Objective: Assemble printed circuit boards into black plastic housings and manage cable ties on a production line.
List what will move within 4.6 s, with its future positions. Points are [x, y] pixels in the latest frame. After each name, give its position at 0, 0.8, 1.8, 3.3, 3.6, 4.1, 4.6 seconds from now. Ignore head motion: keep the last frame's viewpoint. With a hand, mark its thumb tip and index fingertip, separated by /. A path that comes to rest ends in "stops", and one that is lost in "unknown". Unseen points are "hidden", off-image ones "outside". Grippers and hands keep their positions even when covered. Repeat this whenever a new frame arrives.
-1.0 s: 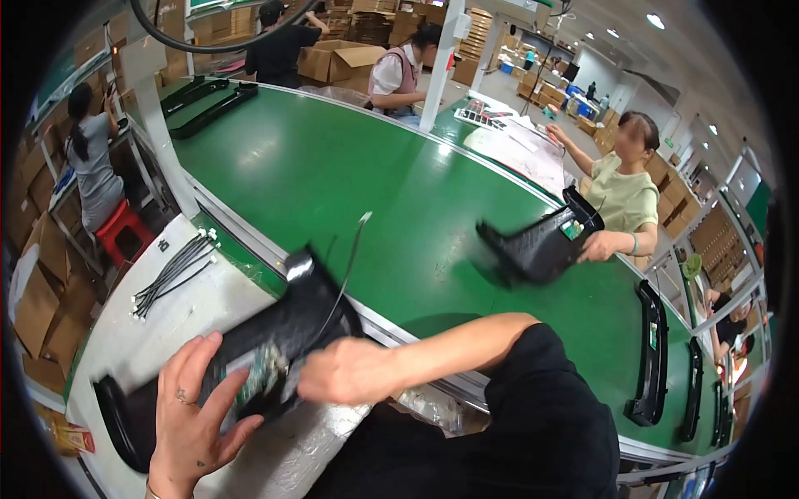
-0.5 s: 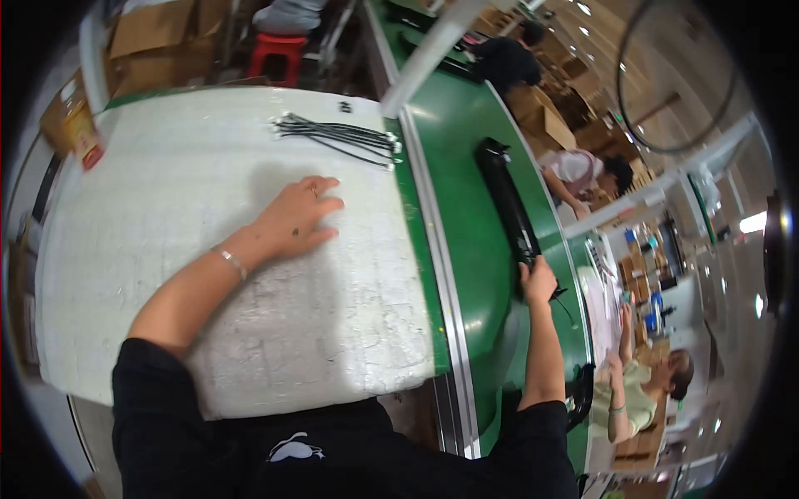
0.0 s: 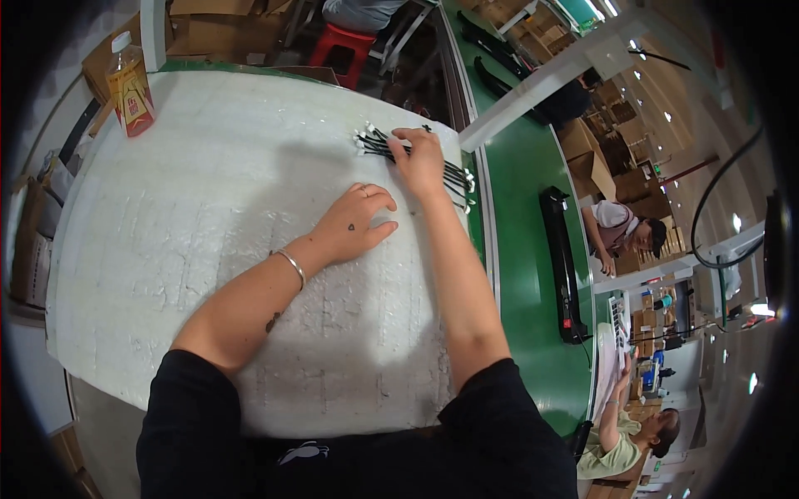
black cable with white connectors: [418, 168] [431, 180] [473, 206] [421, 237] stops
left hand: [388, 227]/[387, 211] [354, 150]/[370, 165] [386, 198]/[391, 195] [362, 179]/[366, 175] [364, 179]/[365, 177] [366, 189]/[366, 182] [363, 182]/[363, 176]
right hand: [392, 146]/[395, 141] [392, 153]/[396, 156] [541, 180]/[559, 173] [375, 187]/[375, 180] [370, 188]/[372, 183] [372, 193]/[371, 191] [366, 196]/[364, 192]

